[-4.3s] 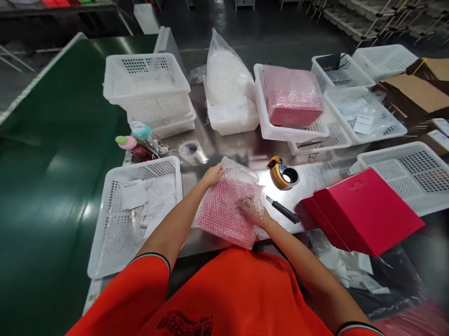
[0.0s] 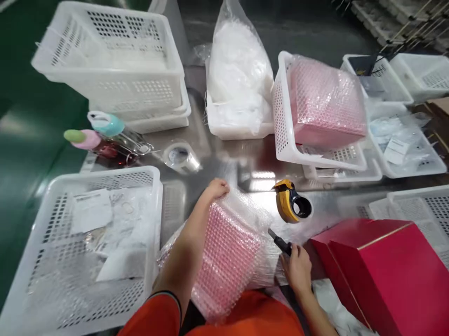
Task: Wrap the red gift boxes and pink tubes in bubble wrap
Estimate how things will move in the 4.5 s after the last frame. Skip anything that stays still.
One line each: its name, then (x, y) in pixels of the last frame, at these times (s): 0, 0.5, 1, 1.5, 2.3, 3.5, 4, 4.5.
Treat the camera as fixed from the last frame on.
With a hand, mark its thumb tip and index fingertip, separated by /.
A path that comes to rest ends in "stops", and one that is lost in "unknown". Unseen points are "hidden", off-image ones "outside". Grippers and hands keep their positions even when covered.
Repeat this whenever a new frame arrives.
red gift box in bubble wrap: hidden (219, 250) (212, 248) (212, 247) (223, 237) (217, 246) (219, 258) (217, 260)
black utility knife: (281, 243) (263, 221) (229, 209) (255, 222) (289, 238) stops
right hand: (286, 249)/(290, 242) (272, 238)/(270, 230) (242, 223)/(242, 223) (312, 281)/(309, 277) (225, 164)/(230, 169) unknown

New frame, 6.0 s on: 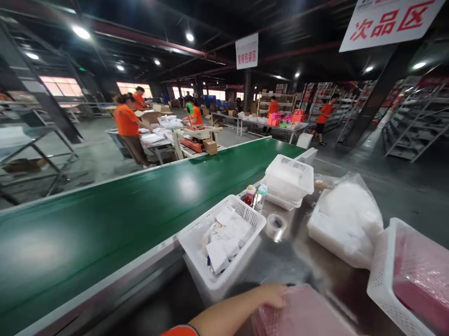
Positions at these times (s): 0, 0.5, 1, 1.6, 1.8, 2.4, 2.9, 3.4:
red gift box in bubble wrap: (305, 315) (302, 326) (294, 326) (291, 326) (290, 325) (266, 332) (269, 324) (269, 333)
left hand: (285, 313)/(286, 302) outside/(296, 325) (275, 334)/(285, 295) outside/(282, 312) outside/(283, 311) outside outside outside/(284, 310)

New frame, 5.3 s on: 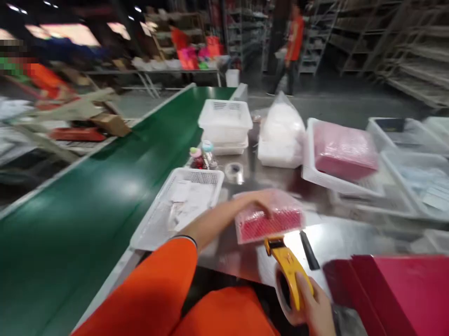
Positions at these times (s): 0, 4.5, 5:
left hand: (272, 223)/(277, 202) outside outside

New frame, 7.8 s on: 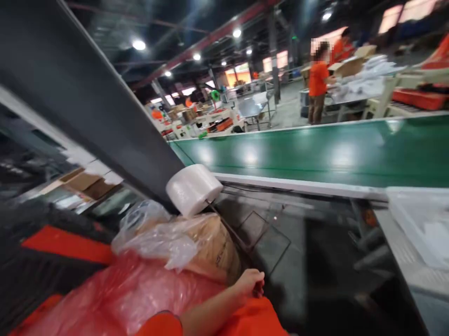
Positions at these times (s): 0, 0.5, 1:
left hand: (272, 272)/(263, 282) (197, 219)/(193, 223) (170, 190)/(168, 192)

